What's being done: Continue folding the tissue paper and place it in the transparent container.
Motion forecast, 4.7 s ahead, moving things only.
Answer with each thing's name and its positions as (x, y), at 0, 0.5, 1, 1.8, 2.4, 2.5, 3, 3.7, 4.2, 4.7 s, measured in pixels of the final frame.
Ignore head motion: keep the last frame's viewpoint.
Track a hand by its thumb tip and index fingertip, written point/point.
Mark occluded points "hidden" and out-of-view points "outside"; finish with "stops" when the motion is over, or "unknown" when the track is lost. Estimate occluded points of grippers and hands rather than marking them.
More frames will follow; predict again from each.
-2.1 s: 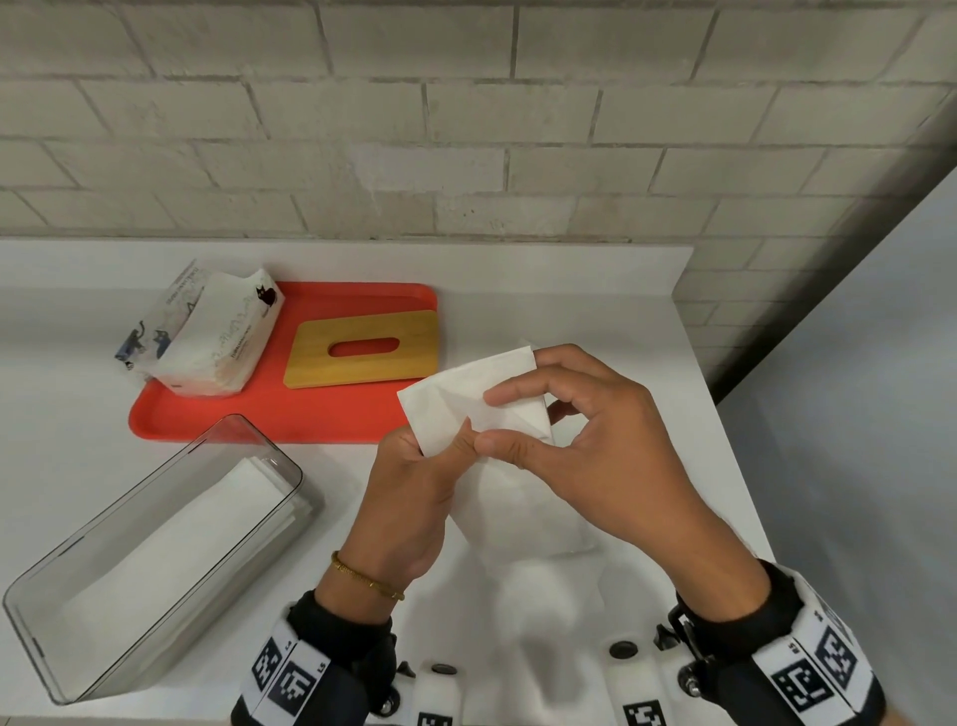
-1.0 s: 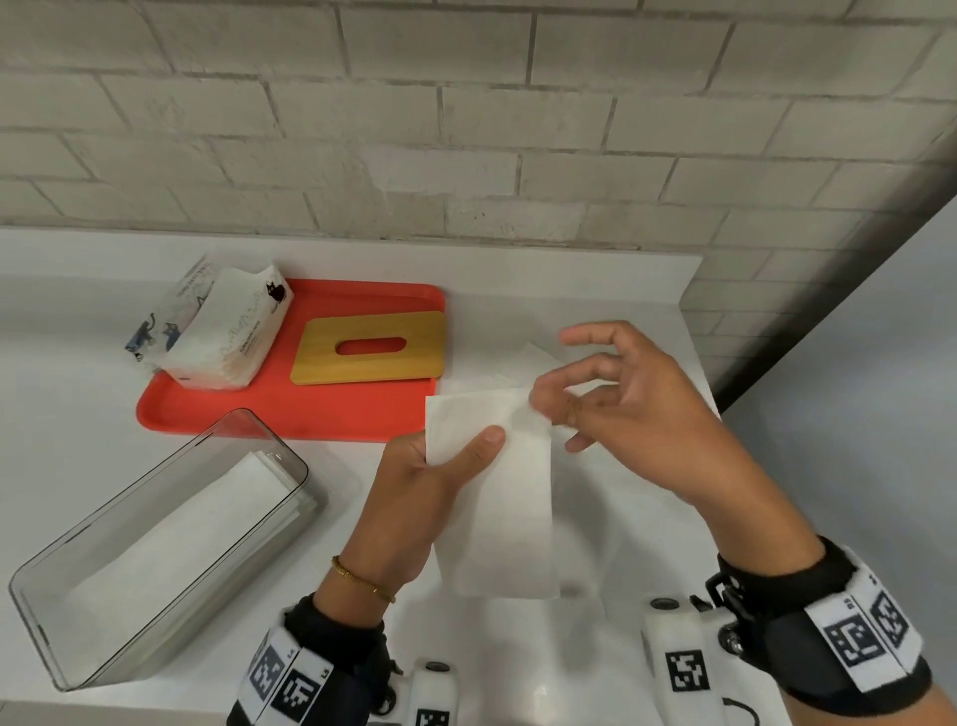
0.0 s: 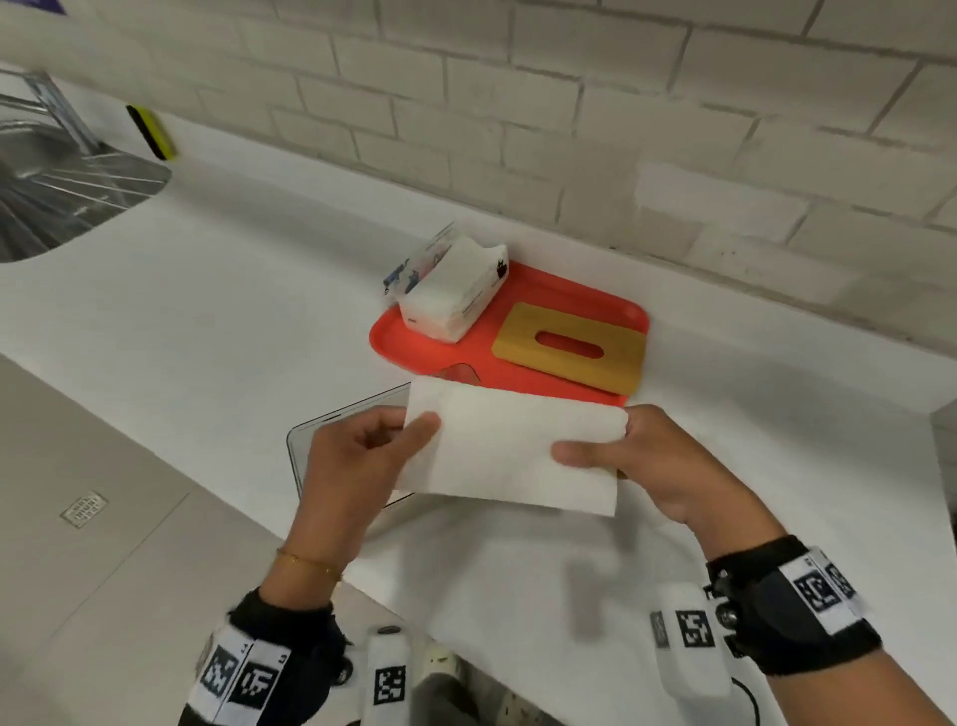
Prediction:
white folded tissue: (511, 446) (393, 446) (383, 453) (422, 459) stops
white tissue sheet: hidden hidden hidden (689, 470) (713, 511) (720, 511) (805, 494) (675, 481) (656, 510) (692, 535)
left hand: (428, 420)/(429, 421) (324, 437)/(323, 459) (337, 484)/(319, 466) (407, 472)/(410, 437) (683, 549)/(683, 478) (694, 543)/(680, 463) (735, 461)/(740, 411) (687, 401)/(658, 410) (635, 460)/(638, 462) (692, 481)/(686, 471)
right hand: (555, 453)/(551, 420) (440, 426)/(459, 402) (456, 430)/(461, 414) (540, 416)/(540, 396) (741, 509)/(740, 497) (751, 501)/(750, 495) (828, 471)/(825, 495) (679, 572)/(706, 531) (670, 564)/(705, 564) (708, 537)/(689, 516)

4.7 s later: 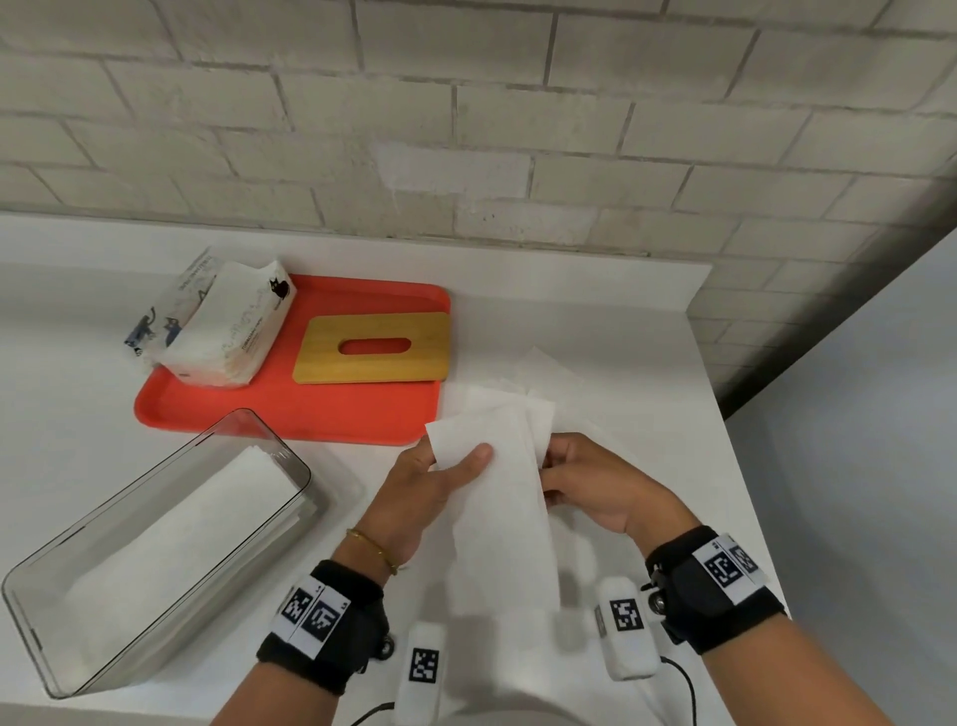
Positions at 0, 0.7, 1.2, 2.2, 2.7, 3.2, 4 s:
white tissue sheet: (499, 501) (489, 483) (480, 500) (453, 441) stops
left hand: (487, 450)/(490, 440) (488, 446)/(479, 440) (490, 449)/(482, 443) (435, 395)/(440, 392) (439, 395)/(449, 384) (438, 388)/(447, 375) (451, 397)/(458, 388)
right hand: (526, 493)/(507, 480) (518, 438)/(511, 430) (511, 493)/(482, 443) (488, 412)/(491, 400) (495, 386)/(498, 360) (497, 377)/(504, 366) (474, 392)/(487, 390)

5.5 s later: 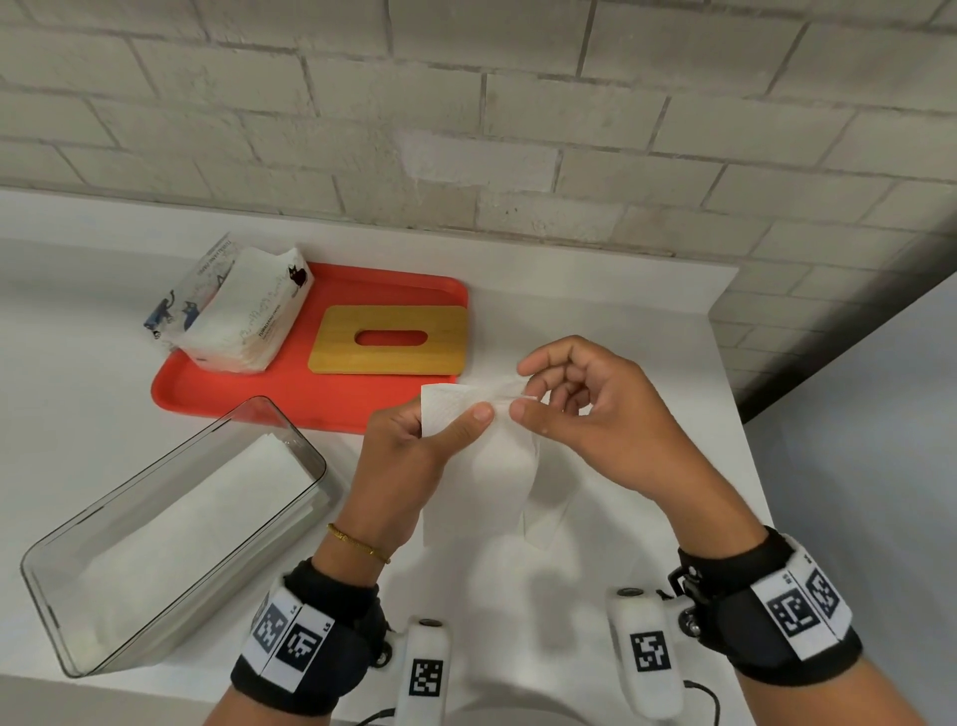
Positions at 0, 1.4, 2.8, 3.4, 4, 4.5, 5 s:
left hand: (481, 409)/(485, 403) (482, 400)/(478, 412) (484, 410)/(486, 413) (484, 412)/(483, 409) (478, 410)/(479, 411) (477, 412)/(474, 416) (459, 399)/(462, 404)
right hand: (514, 406)/(525, 372) (504, 416)/(515, 384) (502, 440)/(518, 427) (511, 436)/(556, 439) (504, 444)/(519, 426) (513, 429)/(518, 425) (517, 454)/(520, 439)

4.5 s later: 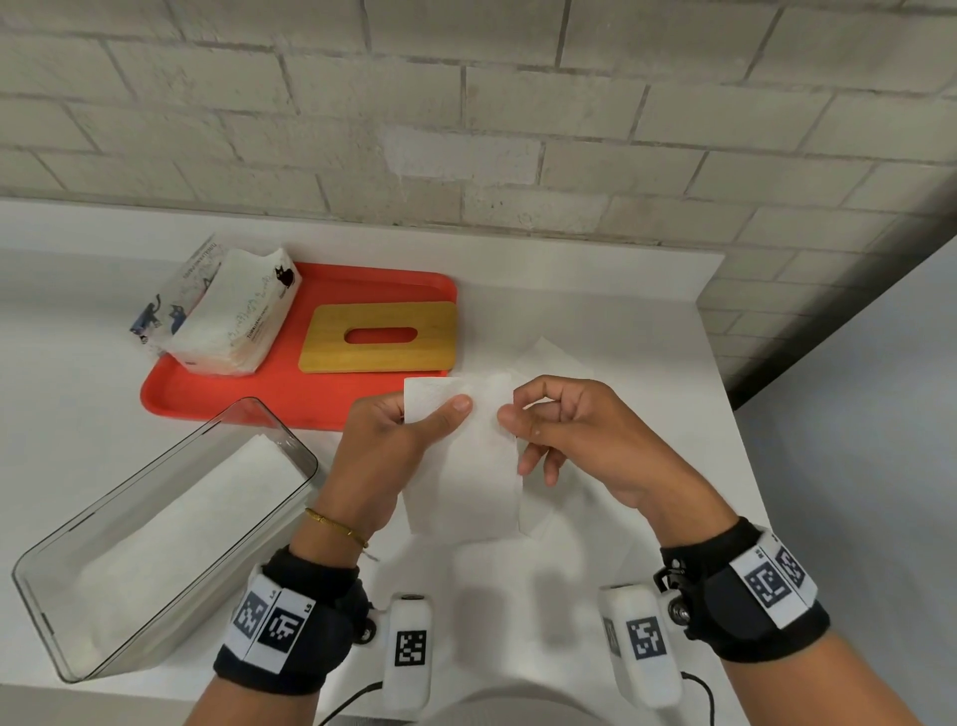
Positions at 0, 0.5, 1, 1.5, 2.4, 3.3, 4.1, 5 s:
white tissue sheet: (464, 458) (451, 453) (442, 440) (448, 432) (460, 446) (441, 426) (438, 422) (457, 441)
left hand: (465, 405)/(463, 409) (446, 392)/(450, 397) (429, 376)/(434, 375) (436, 381)/(443, 376) (443, 377)/(450, 379) (423, 359)/(429, 356) (418, 355)/(424, 348) (438, 372)/(439, 361)
right hand: (501, 419)/(506, 416) (506, 444)/(508, 430) (481, 457)/(505, 382) (478, 437)/(488, 417) (494, 449)/(518, 463) (497, 463)/(505, 431) (480, 460)/(498, 431) (497, 453)/(508, 468)

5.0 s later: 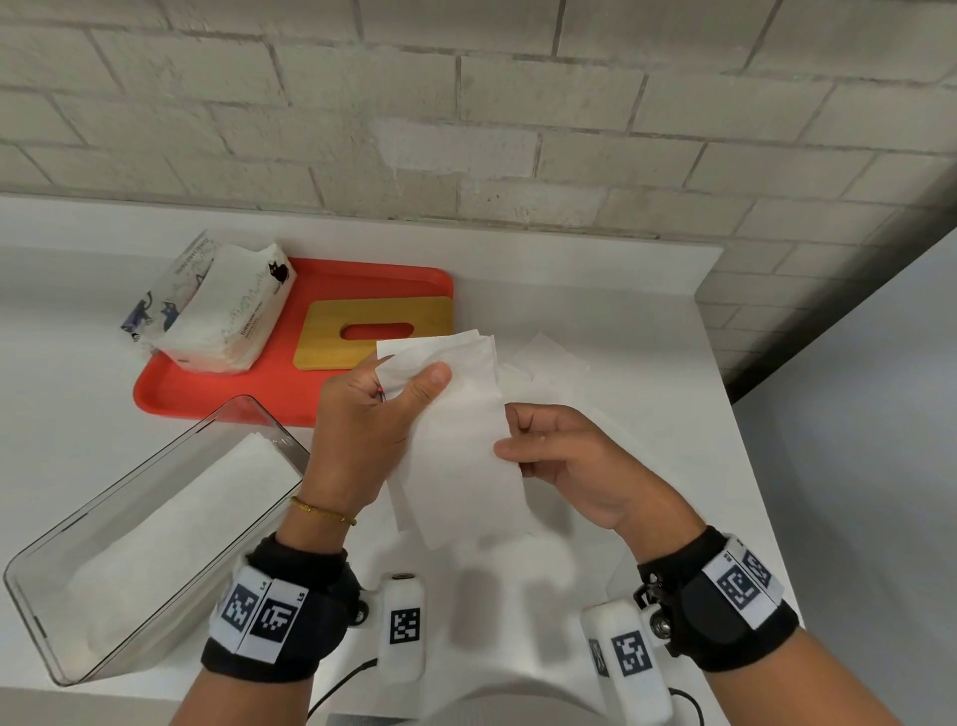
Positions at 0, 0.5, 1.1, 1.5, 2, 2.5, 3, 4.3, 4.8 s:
white tissue sheet: (455, 439) (445, 431) (433, 431) (430, 440) (429, 437) (429, 449) (434, 464) (419, 440) (418, 431)
left hand: (434, 369)/(435, 357) (422, 365)/(425, 355) (411, 361)/(415, 358) (408, 364)/(410, 362) (404, 359)/(407, 357) (419, 422)/(434, 403) (452, 478)/(439, 429) (438, 463)/(421, 406) (446, 454)/(419, 396)
right hand: (495, 451)/(506, 465) (485, 431)/(490, 434) (483, 461)/(488, 463) (491, 476)/(492, 474) (494, 488)/(492, 487) (489, 468)/(487, 472) (495, 472)/(493, 479) (483, 476)/(488, 454) (473, 472)/(482, 454)

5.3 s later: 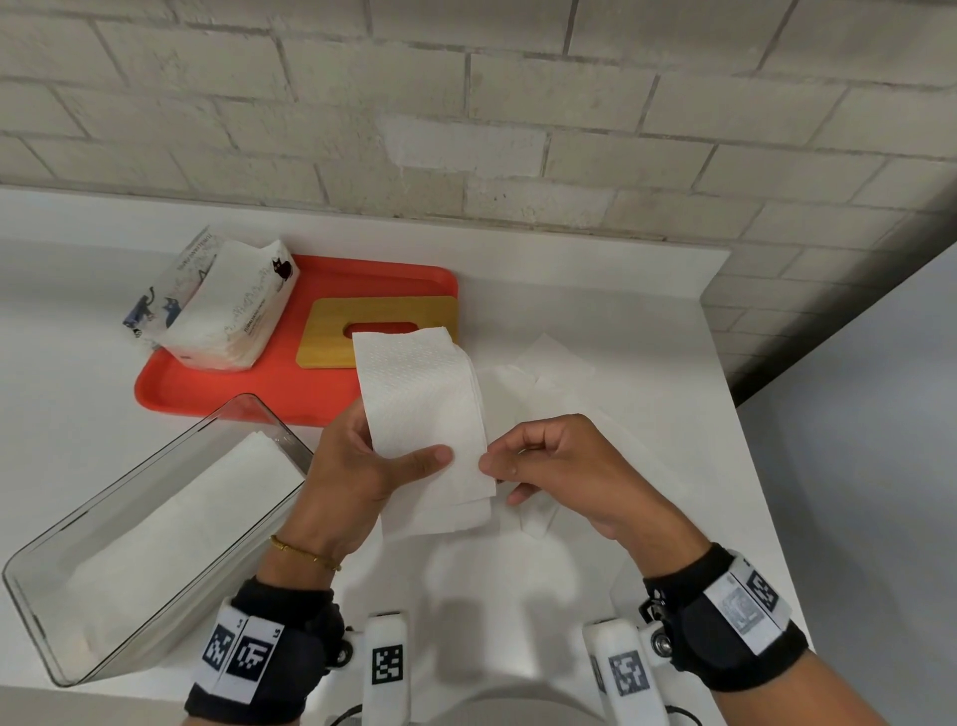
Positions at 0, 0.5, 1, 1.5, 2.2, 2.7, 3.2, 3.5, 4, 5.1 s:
white tissue sheet: (426, 431) (424, 433) (423, 432) (450, 439) (453, 453) (453, 460) (452, 464) (459, 466) (459, 466) (419, 473)
left hand: (444, 458)/(426, 396) (443, 462)/(424, 398) (443, 466)/(425, 404) (455, 495)/(450, 435) (439, 424)/(456, 436) (443, 422)/(455, 433) (445, 423)/(450, 418) (457, 434)/(450, 410) (463, 448)/(467, 448) (417, 434)/(414, 474)
right hand: (482, 463)/(485, 462) (493, 465)/(487, 466) (489, 466)/(495, 460) (483, 414)/(490, 414) (489, 406)/(489, 366) (503, 394)/(502, 401) (490, 409)/(504, 424) (489, 415)/(502, 434) (485, 416)/(496, 391) (559, 437)/(542, 401)

